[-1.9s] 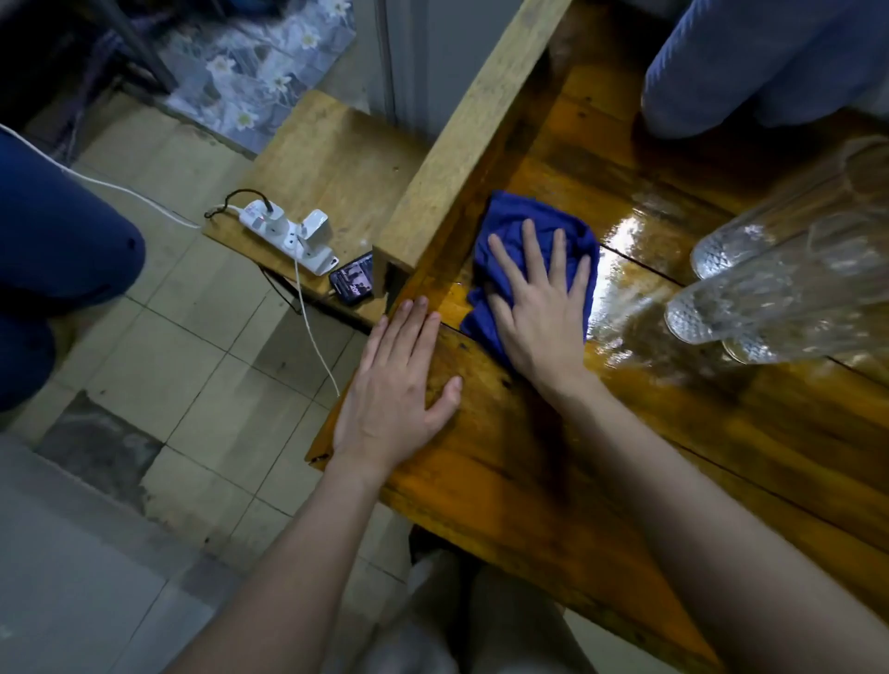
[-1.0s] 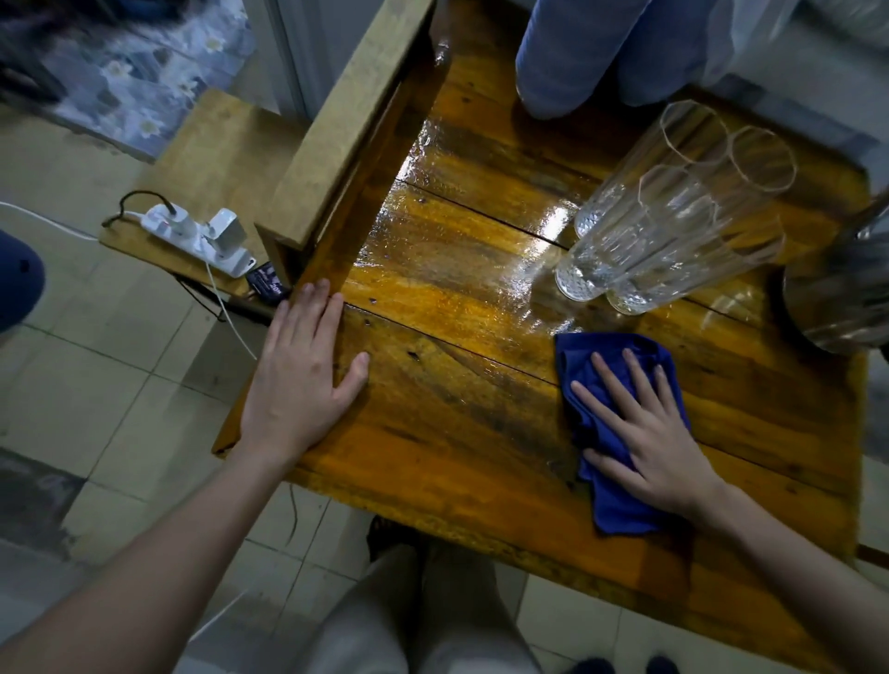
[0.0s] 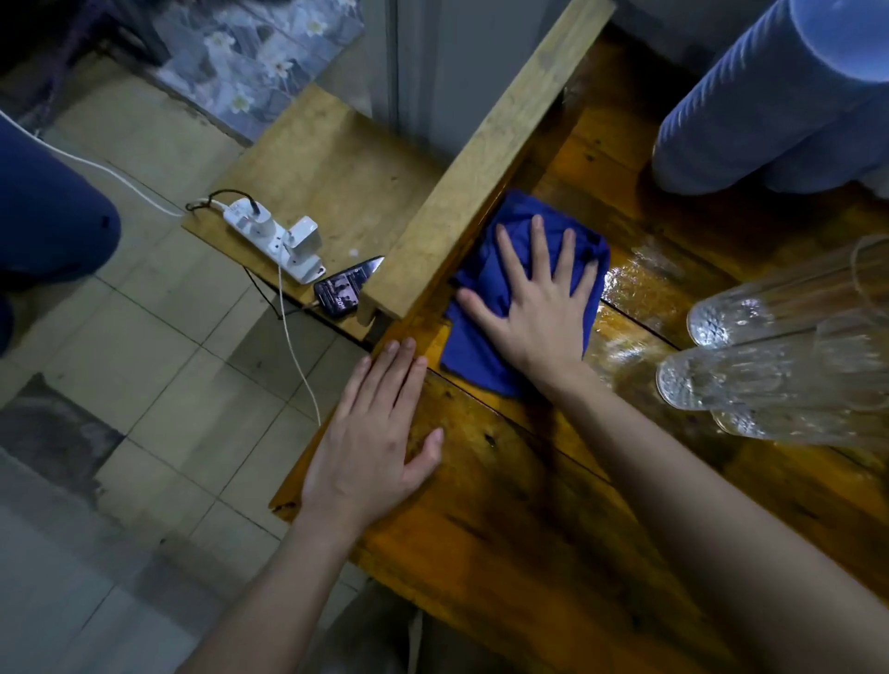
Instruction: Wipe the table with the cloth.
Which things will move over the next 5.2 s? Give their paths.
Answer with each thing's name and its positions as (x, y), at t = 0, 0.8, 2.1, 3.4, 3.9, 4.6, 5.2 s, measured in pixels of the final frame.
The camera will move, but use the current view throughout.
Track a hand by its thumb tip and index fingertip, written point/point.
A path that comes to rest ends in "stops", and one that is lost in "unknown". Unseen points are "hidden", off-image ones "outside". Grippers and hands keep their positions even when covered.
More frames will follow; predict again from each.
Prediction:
blue cloth: (525, 292) (535, 361) (474, 504) (514, 515) (505, 319) (564, 405) (538, 248)
left hand: (436, 424)/(415, 354) (437, 424)/(418, 354) (376, 446)/(375, 389) (407, 408)/(411, 354) (398, 399)/(407, 348) stops
right hand: (465, 283)/(504, 225) (486, 378)/(501, 320) (417, 532)/(420, 453) (455, 546)/(455, 472) (457, 322)/(464, 264) (500, 414)/(525, 351) (487, 239)/(512, 189)

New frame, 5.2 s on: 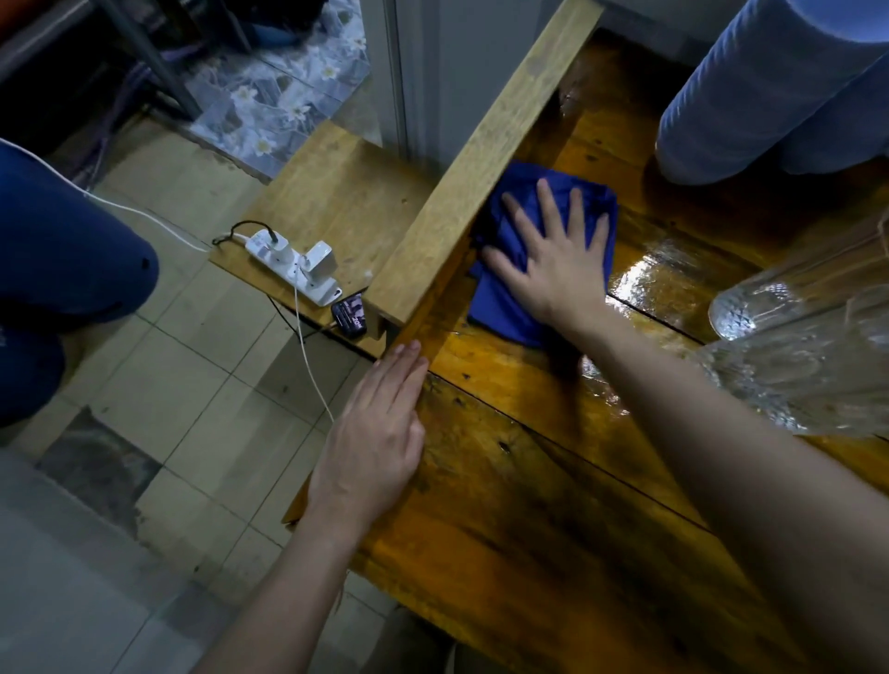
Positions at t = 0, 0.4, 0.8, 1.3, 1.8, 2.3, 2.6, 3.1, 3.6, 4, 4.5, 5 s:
blue cloth: (545, 250) (560, 206) (546, 323) (583, 425) (596, 284) (583, 253) (519, 362) (740, 596) (860, 543) (871, 472) outside (882, 449)
left hand: (411, 406)/(418, 356) (413, 406)/(421, 355) (411, 406)/(422, 358) (411, 409)/(420, 359) (410, 408)/(418, 359) (415, 408)/(422, 357) (406, 405)/(421, 357) (421, 412)/(418, 365) (550, 502)/(546, 434) (704, 531)/(715, 471) (727, 522)/(736, 456) (721, 518)/(726, 452)
right hand: (492, 244)/(514, 194) (520, 208)/(531, 162) (497, 350)/(511, 291) (532, 418)/(564, 357) (539, 265)/(586, 220) (535, 253)/(555, 207) (469, 383)/(487, 320) (689, 588)/(712, 516) (820, 501)/(853, 450) (830, 434)/(859, 383) (843, 507)/(865, 451) (842, 417)/(869, 366)

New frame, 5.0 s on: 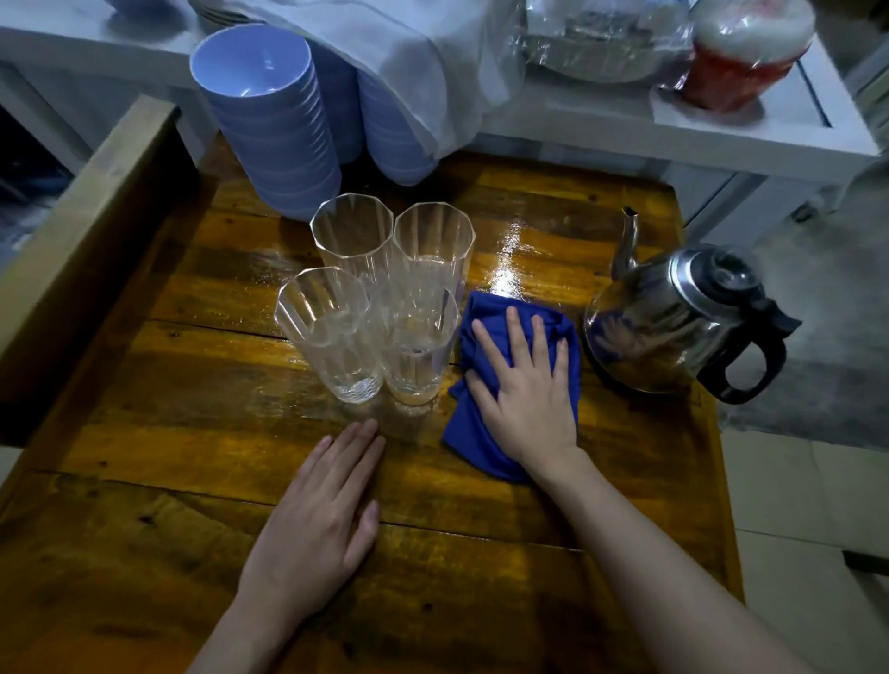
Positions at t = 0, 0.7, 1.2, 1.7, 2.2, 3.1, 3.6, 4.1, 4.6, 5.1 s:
blue cloth: (514, 382) (527, 252) (521, 314) (512, 519) (414, 534) (177, 446) (393, 585) (464, 638) (218, 620) (336, 632)
left hand: (378, 500)/(379, 436) (375, 500)/(377, 437) (375, 500)/(378, 438) (339, 502)/(350, 457) (113, 522)/(118, 450) (86, 495)/(93, 434) (87, 504)/(93, 444) (83, 620)/(97, 543) (83, 610)/(95, 535) (236, 627)/(254, 543)
right hand: (472, 367)/(485, 318) (477, 250)/(497, 209) (481, 318)/(494, 278) (462, 518)/(483, 454) (354, 541)/(380, 471) (116, 467)/(138, 401) (363, 606)/(372, 526) (398, 632)/(439, 548) (143, 649)/(185, 553) (288, 649)/(303, 562)

